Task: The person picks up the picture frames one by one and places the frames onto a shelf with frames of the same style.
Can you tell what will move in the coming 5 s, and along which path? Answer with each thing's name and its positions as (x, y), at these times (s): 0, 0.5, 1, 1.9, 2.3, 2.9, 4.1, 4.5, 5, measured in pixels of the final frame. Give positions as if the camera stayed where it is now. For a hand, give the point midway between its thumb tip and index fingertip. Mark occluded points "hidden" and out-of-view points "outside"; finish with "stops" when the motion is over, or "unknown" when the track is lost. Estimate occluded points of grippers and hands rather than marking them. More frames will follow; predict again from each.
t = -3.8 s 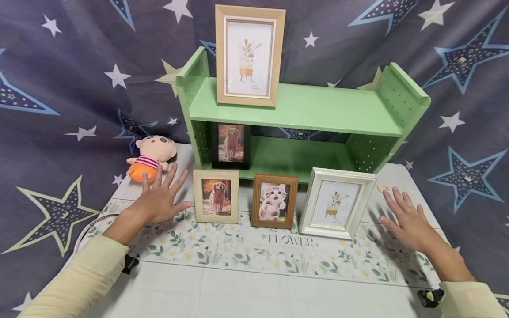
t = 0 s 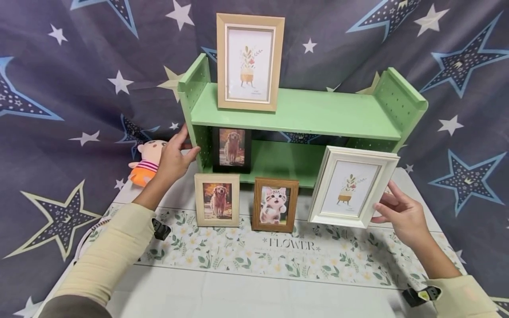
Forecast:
white ornate frame with plant print: (352, 187) (369, 167) (393, 126) (364, 70) (351, 69) (342, 71) stops
right hand: (374, 190) (397, 171) (421, 131) (390, 76) (373, 73) (365, 73) (373, 89) (352, 137) (323, 174)

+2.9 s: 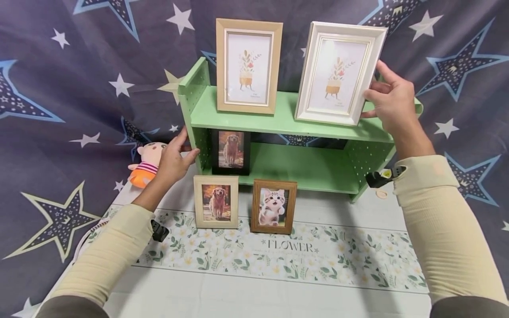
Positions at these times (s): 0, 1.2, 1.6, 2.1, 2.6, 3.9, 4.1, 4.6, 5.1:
brown frame with kitten photo: (274, 207) (274, 207) (274, 207) (274, 207) (274, 207) (273, 207) (274, 208) (277, 201) (280, 186)
right hand: (362, 77) (369, 92) (349, 139) (320, 176) (300, 192) (288, 207) (289, 207) (293, 201) (295, 186)

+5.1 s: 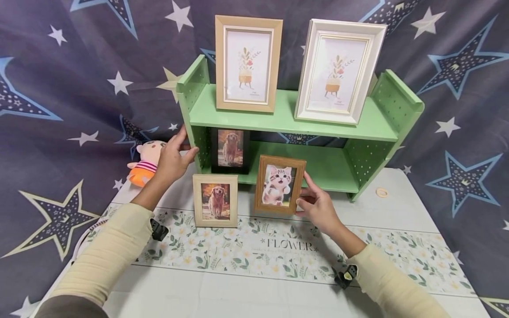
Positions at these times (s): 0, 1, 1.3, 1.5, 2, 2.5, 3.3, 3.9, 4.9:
brown frame with kitten photo: (279, 185) (279, 163) (279, 161) (279, 159) stops
right hand: (294, 185) (293, 164) (294, 162) (293, 161) (292, 159) (292, 158) (292, 157) (281, 169) (231, 200)

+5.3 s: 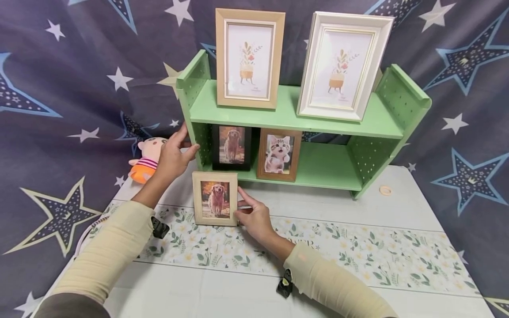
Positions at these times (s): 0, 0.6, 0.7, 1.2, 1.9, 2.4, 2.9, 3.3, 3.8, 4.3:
cream frame with dog photo: (216, 199) (216, 199) (216, 199) (223, 198) (248, 196) (280, 188) (311, 178) (324, 174) (333, 165) (330, 162)
right hand: (231, 198) (232, 197) (232, 197) (239, 197) (265, 195) (295, 190) (325, 181) (338, 176) (348, 168) (346, 164)

